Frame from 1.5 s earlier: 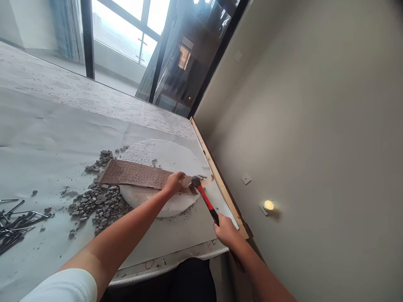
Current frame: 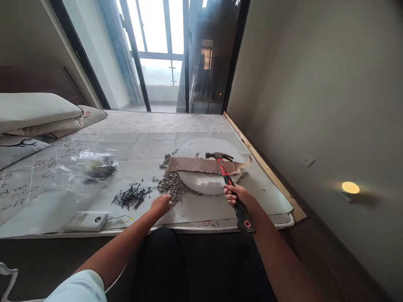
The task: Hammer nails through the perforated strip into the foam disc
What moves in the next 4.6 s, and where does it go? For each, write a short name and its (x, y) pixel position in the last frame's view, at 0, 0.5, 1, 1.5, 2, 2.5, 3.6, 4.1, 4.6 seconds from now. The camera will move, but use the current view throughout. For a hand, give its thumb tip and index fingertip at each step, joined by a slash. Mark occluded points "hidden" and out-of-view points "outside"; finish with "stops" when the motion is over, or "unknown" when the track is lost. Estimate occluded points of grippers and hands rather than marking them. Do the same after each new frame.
claw hammer with red and black handle: (230, 185) (236, 170) (250, 179) (261, 176) (256, 176) (259, 179) (256, 173) (259, 166) (253, 177)
left hand: (173, 204)/(173, 204) (172, 202)/(173, 205) (175, 192)/(175, 194) (219, 160)/(216, 166) (231, 158)/(227, 164) (229, 160)/(227, 165) (230, 164)/(228, 171) stops
right hand: (224, 185)/(229, 187) (235, 176)/(235, 178) (243, 181)/(243, 178) (254, 174)/(255, 184) (255, 176)/(254, 186) (259, 180)/(257, 190) (255, 170)/(260, 181) (254, 170)/(259, 181) (253, 175)/(259, 186)

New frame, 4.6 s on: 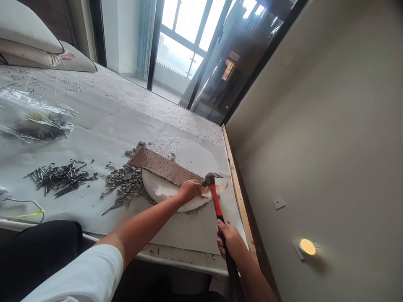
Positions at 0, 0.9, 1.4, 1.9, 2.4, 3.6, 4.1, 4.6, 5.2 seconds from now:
claw hammer with red and black handle: (220, 217) (227, 214) (230, 210) (229, 213) (234, 208) (203, 226) (204, 227) (205, 217) (229, 220)
left hand: (202, 187)/(199, 193) (204, 186)/(200, 191) (203, 185)/(200, 191) (202, 186)/(200, 192) (198, 184)/(202, 184) (109, 207)/(106, 209) (110, 209)/(112, 206) unknown
right hand: (221, 216)/(223, 231) (224, 215)/(225, 230) (225, 214)/(226, 228) (225, 212)/(225, 227) (229, 210)/(228, 223) (204, 229)/(200, 232) (206, 236)/(194, 236) (195, 246)/(197, 244) (218, 236)/(218, 237)

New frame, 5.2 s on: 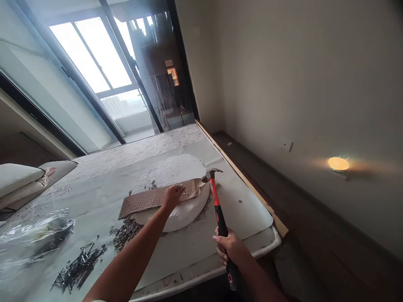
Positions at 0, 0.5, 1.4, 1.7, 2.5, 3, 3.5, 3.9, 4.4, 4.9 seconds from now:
claw hammer with red and black handle: (219, 211) (215, 214) (214, 218) (209, 209) (209, 207) (211, 208) (220, 209) (216, 209) (217, 209) (205, 211)
left hand: (186, 187)/(184, 193) (189, 188)/(187, 195) (191, 192)/(189, 197) (190, 192)/(191, 196) (192, 196)/(192, 201) (189, 191)/(190, 199) stops
right hand: (212, 236)/(218, 235) (211, 241)/(216, 239) (211, 246)/(218, 244) (213, 243)/(218, 239) (220, 245)/(221, 239) (222, 244)/(223, 236) (229, 243)/(230, 234) (226, 243)/(226, 235) (227, 244)/(227, 234) (221, 243)/(219, 235)

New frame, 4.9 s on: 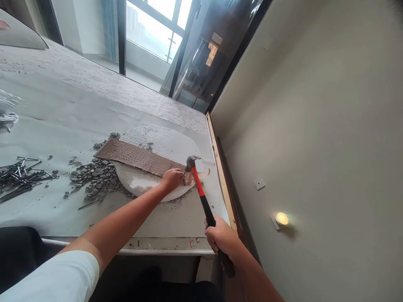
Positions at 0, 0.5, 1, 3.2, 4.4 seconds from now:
left hand: (185, 176)/(182, 184) (184, 177)/(181, 184) (181, 178)/(180, 184) (181, 178)/(179, 185) (186, 183)/(177, 166)
right hand: (210, 235)/(210, 227) (209, 233)/(209, 226) (207, 234)/(206, 228) (205, 236)/(205, 230) (201, 236)/(201, 233)

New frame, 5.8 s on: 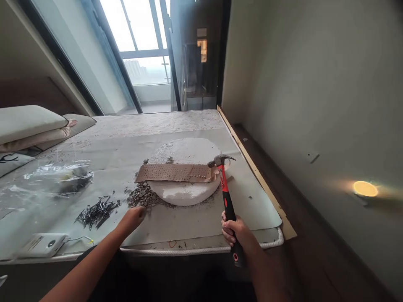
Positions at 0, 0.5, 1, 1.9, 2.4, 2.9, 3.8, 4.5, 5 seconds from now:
claw hammer with red and black handle: (227, 199) (232, 197) (232, 198) (232, 199) (233, 193) (230, 201) (231, 192) (198, 220) (186, 217)
left hand: (142, 216)/(144, 217) (195, 173)/(192, 176) (209, 169)/(204, 176) (208, 172)/(205, 179) (206, 174)/(206, 180) unknown
right hand: (224, 224)/(225, 220) (236, 223)/(234, 217) (240, 224)/(239, 217) (236, 227)/(235, 221) (239, 229)/(237, 221) (235, 231)/(234, 224) (233, 228)/(232, 220) (216, 252)/(212, 245) (195, 229)/(197, 219)

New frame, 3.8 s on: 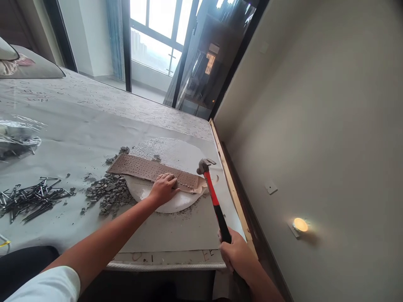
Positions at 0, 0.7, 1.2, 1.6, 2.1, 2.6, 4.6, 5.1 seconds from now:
claw hammer with red and black handle: (218, 211) (174, 233) (158, 227) (158, 239) stops
left hand: (179, 189)/(179, 183) (132, 178)/(139, 169) (124, 190)/(134, 182) (140, 201)/(150, 199) (140, 211)/(150, 207) (141, 217)/(150, 215) (149, 210)/(156, 206) (144, 237)/(154, 225)
right hand: (220, 250)/(220, 242) (193, 274)/(189, 266) (170, 244)/(173, 232) (187, 195)/(188, 197) (187, 191)/(189, 190) (191, 193)/(190, 196) unknown

